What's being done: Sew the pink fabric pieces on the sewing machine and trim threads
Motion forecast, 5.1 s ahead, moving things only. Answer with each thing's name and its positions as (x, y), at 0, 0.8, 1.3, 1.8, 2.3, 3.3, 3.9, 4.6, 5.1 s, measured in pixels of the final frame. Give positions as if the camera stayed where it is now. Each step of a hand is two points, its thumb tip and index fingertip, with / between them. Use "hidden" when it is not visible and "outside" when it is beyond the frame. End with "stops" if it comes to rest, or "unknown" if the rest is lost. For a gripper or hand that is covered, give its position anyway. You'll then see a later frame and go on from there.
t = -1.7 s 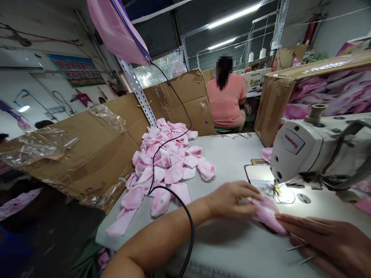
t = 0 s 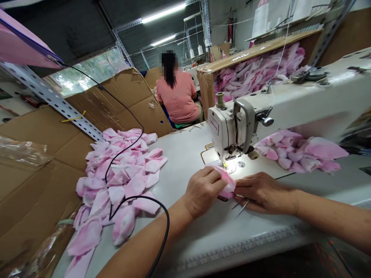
metal tweezers: (242, 206) (240, 192) (241, 194) (242, 194) (242, 195) (240, 199) (240, 199) hidden hidden
pink plush fabric piece with dark edge: (225, 194) (225, 184) (225, 185) (227, 186) (227, 187) (228, 189) (229, 187) (230, 180) (230, 179)
pink plush fabric piece: (224, 178) (217, 170) (217, 171) (219, 171) (219, 171) (221, 172) (221, 175) (218, 166) (216, 167)
left hand: (224, 183)/(224, 185) (230, 190)/(223, 173) (221, 178)/(221, 178) (224, 178)/(226, 179) (226, 180)/(226, 180) (227, 178)/(227, 179) (226, 184)/(229, 183) (228, 180)/(234, 176) (229, 178)/(234, 176)
right hand: (239, 198)/(231, 197) (236, 186)/(226, 183) (236, 187)/(226, 184) unknown

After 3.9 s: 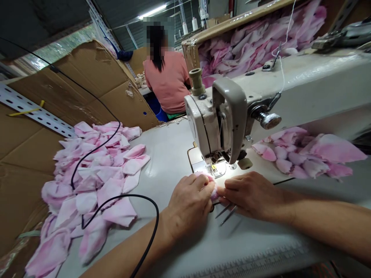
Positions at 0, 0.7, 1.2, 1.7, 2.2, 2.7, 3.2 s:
metal tweezers: (227, 212) hidden hidden hidden (224, 170) (224, 172) (224, 173)
pink plush fabric piece with dark edge: (214, 197) (216, 190) stops
pink plush fabric piece: (208, 181) (204, 171) stops
left hand: (211, 195)/(215, 192) (214, 190)/(221, 185) (215, 188)/(221, 184) (216, 189)/(222, 184) (215, 188)/(222, 182) (216, 187)/(223, 183) (218, 189)/(224, 182)
right hand: (224, 196)/(226, 200) (239, 163)/(243, 170) unknown

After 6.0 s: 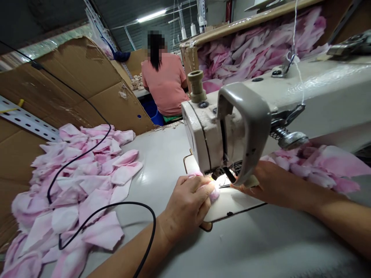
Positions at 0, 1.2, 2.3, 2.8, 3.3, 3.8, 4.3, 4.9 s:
pink plush fabric piece: (202, 180) (203, 178) (197, 173) (195, 170) (196, 169) (195, 169) (200, 176) (208, 186)
left hand: (207, 193)/(217, 192) (210, 192)/(217, 189) (209, 197)/(218, 189) (213, 201)/(218, 187) (211, 198)/(219, 186) (210, 194)/(212, 192) (192, 179)/(196, 183) (214, 196)/(206, 204)

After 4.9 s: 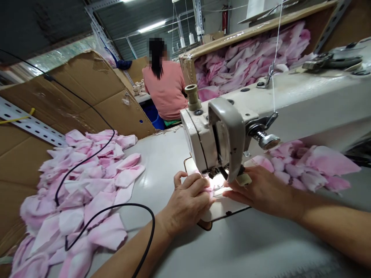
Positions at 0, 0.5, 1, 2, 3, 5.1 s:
left hand: (213, 196)/(206, 203) (211, 188)/(205, 200) (207, 195)/(208, 194) (193, 182)/(198, 187) (211, 194)/(213, 196) (215, 201)/(220, 206)
right hand: (226, 189)/(228, 187) (226, 188)/(231, 188) (226, 196)/(233, 203) (223, 197)/(233, 202) (224, 198)/(234, 203) unknown

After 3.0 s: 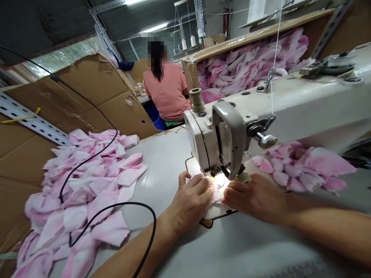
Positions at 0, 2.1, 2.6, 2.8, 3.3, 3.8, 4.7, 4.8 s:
metal tweezers: hidden hidden (243, 215) (238, 210) (237, 196) (240, 200) (233, 199) (231, 199)
pink plush fabric piece: (212, 188) (204, 181) (201, 183) stops
small pink fabric tip: hidden hidden (226, 205) (216, 201) stops
left hand: (212, 192)/(214, 195) (216, 199)/(221, 205) (218, 208)/(220, 199) (215, 206)/(217, 205) (216, 202)/(217, 206) (216, 201)/(214, 204) stops

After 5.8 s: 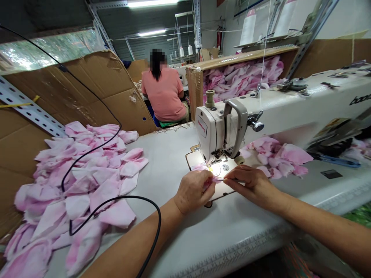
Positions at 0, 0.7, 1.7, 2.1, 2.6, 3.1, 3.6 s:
metal tweezers: (232, 180) (232, 179) (232, 181) (231, 182) (231, 197) (256, 212) (250, 218)
pink plush fabric piece: (200, 168) (201, 168) (204, 173) (203, 173) (205, 175) (209, 176) (210, 173)
small pink fabric tip: (214, 180) (213, 180) (211, 178) (211, 178) (213, 197) (225, 179) (214, 192)
left hand: (213, 183)/(213, 184) (214, 179)/(210, 185) (211, 175)/(211, 183) (212, 177)/(210, 184) (209, 173)/(208, 184) (210, 178)/(213, 179) (208, 176)/(211, 175)
right hand: (227, 180)/(225, 184) (227, 181)/(225, 184) (227, 183)/(224, 185) (226, 181)/(225, 186) (232, 197)/(226, 199) (232, 190)/(238, 197) (224, 203)/(227, 203)

